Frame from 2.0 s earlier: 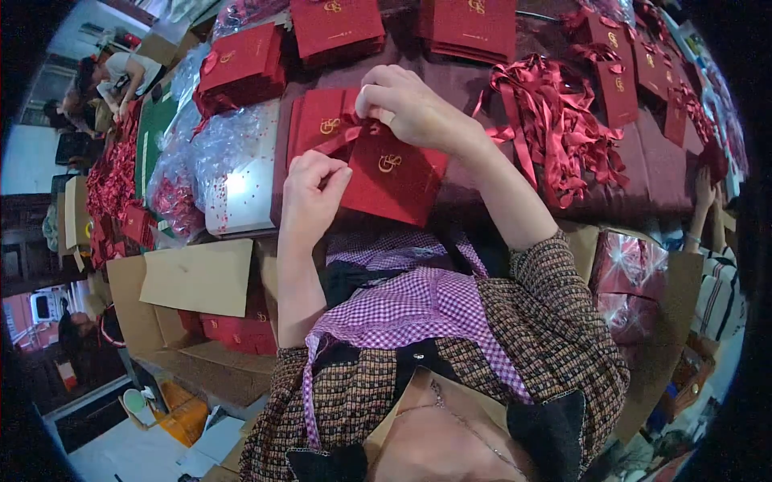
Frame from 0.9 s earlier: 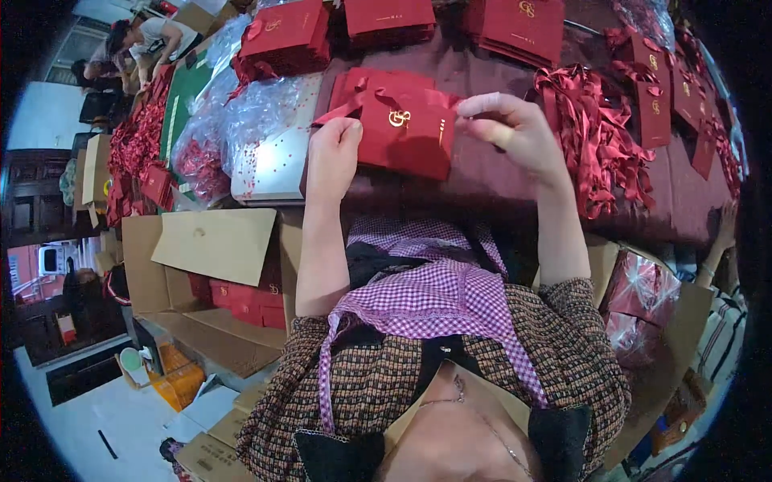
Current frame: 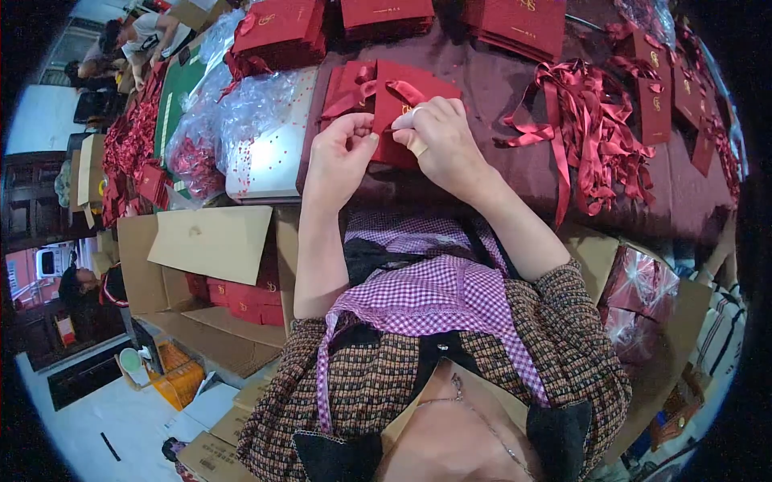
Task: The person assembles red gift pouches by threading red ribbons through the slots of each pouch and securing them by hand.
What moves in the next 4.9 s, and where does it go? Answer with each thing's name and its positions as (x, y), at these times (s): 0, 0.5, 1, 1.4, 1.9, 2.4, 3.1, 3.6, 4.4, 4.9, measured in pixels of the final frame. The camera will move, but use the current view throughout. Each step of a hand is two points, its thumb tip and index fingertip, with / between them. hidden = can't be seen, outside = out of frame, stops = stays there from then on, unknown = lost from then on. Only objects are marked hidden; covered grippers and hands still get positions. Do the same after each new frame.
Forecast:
red gift pouch with gold logo: (413, 108) (416, 96) (418, 102) (435, 138) (438, 199) (447, 197) (445, 206) (442, 230) (427, 169) (434, 178)
red satin ribbon: (404, 93) (401, 85) (403, 83) (376, 102) (435, 194) (441, 190) (439, 194) (398, 172) (392, 118) (393, 117)
left hand: (375, 138)/(373, 118) (383, 134)/(382, 120) (390, 136)/(393, 118) (397, 150)/(397, 140) (378, 151)/(380, 153) (405, 172)/(416, 160) (406, 165)/(417, 165) (370, 132)/(382, 124) (396, 153)/(403, 142) (406, 153)/(412, 147)
right hand: (400, 137)/(406, 129) (409, 136)/(412, 128) (414, 134)/(421, 124) (425, 140)/(420, 114) (426, 167)/(433, 156) (422, 159)/(429, 149) (426, 169)/(436, 161) (438, 200)/(443, 197) (424, 121)/(425, 99) (417, 131)/(423, 121)

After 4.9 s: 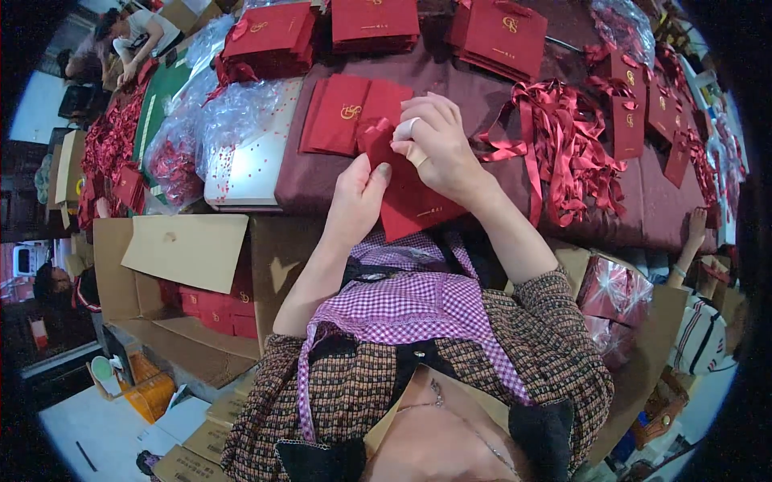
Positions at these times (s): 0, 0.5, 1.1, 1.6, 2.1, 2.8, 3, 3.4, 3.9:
red gift pouch with gold logo: (413, 190) (436, 195) (426, 105) (502, 28) (513, 40) stops
red satin ribbon: (379, 129) (404, 121) (424, 48) outside (522, 7) stops
pile of red ribbons: (564, 145) (564, 145) (564, 145) (564, 145) (564, 145) (564, 145) (574, 135) (548, 121) (565, 136)
left hand: (387, 166)/(392, 160) (398, 175)/(402, 167) (376, 84)/(390, 74) (411, 22)/(421, 25) (337, 98)/(316, 90) (383, 144)/(371, 128) (371, 142)/(359, 129) (318, 136)/(310, 127) (335, 95)/(320, 93)
right hand: (399, 144)/(405, 135) (397, 111)/(408, 110) (448, 177)/(426, 128) (514, 44)/(508, 16) (528, 82)/(527, 67) (535, 184)/(538, 175) (538, 116)/(541, 107) (532, 122)/(533, 101) (465, 135)/(462, 123)

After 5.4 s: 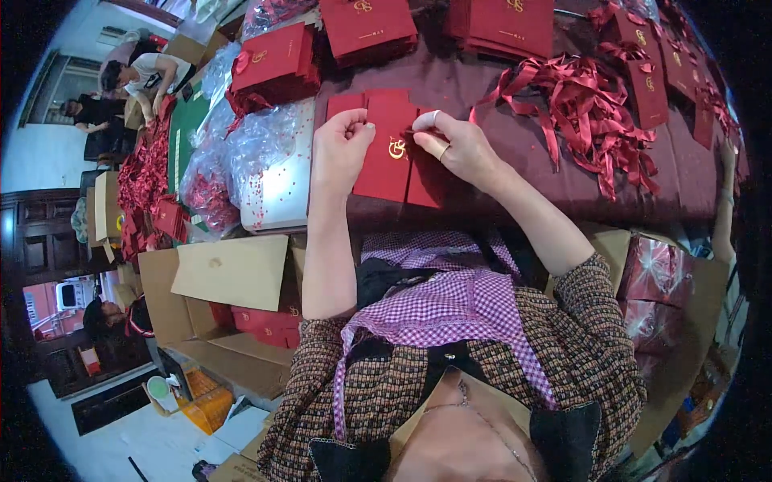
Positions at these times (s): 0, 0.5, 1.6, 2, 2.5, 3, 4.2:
red gift pouch with gold logo: (403, 154) (400, 165) (413, 175) (427, 179) (420, 184) (428, 177) (408, 141)
red satin ribbon: (480, 111) (480, 103) (490, 114) (457, 147) (421, 140) (435, 142) (431, 103)
left hand: (371, 124)/(368, 116) (367, 129)/(364, 119) (380, 136)/(384, 121) (386, 138)/(387, 133) (336, 135)/(340, 129) (385, 162)/(377, 154) (369, 147)/(372, 138)
right hand: (420, 138)/(422, 129) (400, 128)/(403, 121) (403, 128)/(408, 122) (404, 116)/(388, 107) (419, 122)/(411, 120) (415, 117)/(404, 108) (474, 146)/(469, 131)

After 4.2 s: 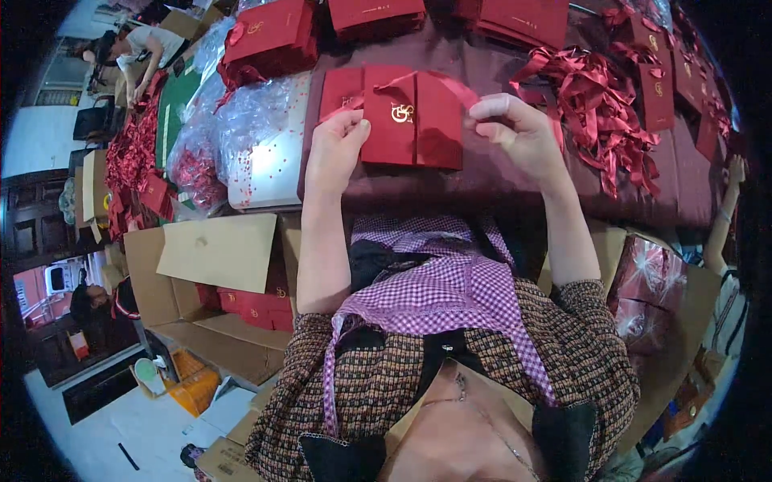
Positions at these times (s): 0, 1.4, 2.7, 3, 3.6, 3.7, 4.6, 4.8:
red gift pouch with gold logo: (411, 119) (423, 109) (425, 98) (429, 92) (443, 103) (443, 105) (474, 219) (471, 209)
red satin ribbon: (437, 82) (414, 83) (399, 94) (403, 89) (416, 92) (418, 93) (402, 168) (393, 151)
left hand: (367, 124)/(371, 115) (392, 139)/(388, 122) (401, 134)/(398, 120) (404, 135)/(406, 120) (407, 148)/(418, 130) (408, 149)/(418, 130) (376, 152)/(380, 151) (347, 129)/(352, 124)
right hand: (480, 130)/(475, 114) (410, 142)/(417, 134) (419, 131)/(426, 128) (422, 137)/(429, 130) (435, 145)/(438, 138) (436, 145)/(439, 138) (446, 205)/(450, 197) (449, 182)/(454, 178)

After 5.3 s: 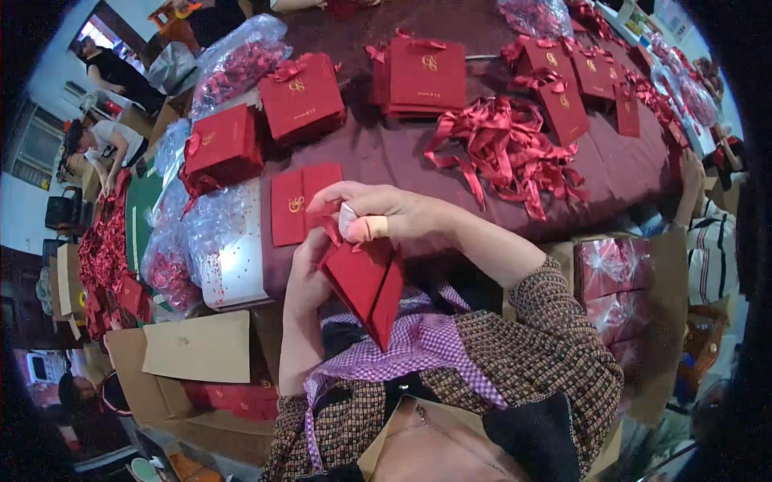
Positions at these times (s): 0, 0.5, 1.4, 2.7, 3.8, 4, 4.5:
red gift pouch with gold logo: (367, 281) (347, 225) (349, 225) (364, 238) (365, 242) (368, 240) (353, 237)
red satin ribbon: hidden hidden (416, 164) (419, 157) (376, 213) (378, 216) (359, 216)
left hand: (354, 250)/(351, 221) (305, 232)/(301, 217) (320, 225)/(310, 205) (334, 228)/(332, 206) (277, 220)/(275, 214) (322, 241)/(317, 235) (313, 241)/(305, 241)
right hand: (352, 240)/(350, 244) (475, 188)/(459, 177) (354, 211)/(353, 199) (354, 208)/(356, 206) (359, 192)/(352, 189) (356, 185)/(348, 182) (414, 212)/(407, 196)

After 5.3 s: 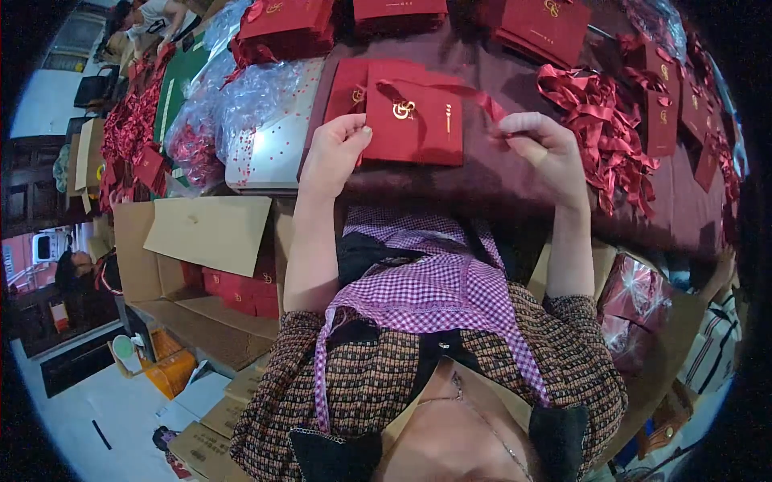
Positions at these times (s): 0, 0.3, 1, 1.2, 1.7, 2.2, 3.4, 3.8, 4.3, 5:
red gift pouch with gold logo: (413, 116) (416, 116) (408, 114) (413, 115) (417, 109) (430, 107) (432, 97) (433, 113) (427, 133) (438, 178)
red satin ribbon: (444, 87) (441, 95) (424, 119) (429, 122) (410, 89) (421, 93) (423, 93) (414, 84) (408, 105) (391, 121)
left hand: (370, 131)/(373, 121) (373, 139)/(380, 121) (368, 136)/(369, 118) (369, 138)/(371, 121) (383, 141)/(385, 127) (391, 141)/(393, 129) (398, 143)/(403, 128) (407, 133)/(411, 116) (408, 150)/(409, 141) (435, 168)/(432, 159)
right hand: (510, 141)/(503, 125) (505, 128)/(499, 106) (494, 175)/(469, 173) (489, 174)/(484, 165) (412, 138)/(417, 130) (414, 144)/(421, 138) (430, 143)/(430, 132) (433, 129)/(435, 123) (441, 151)/(434, 141) (429, 161)/(413, 132)

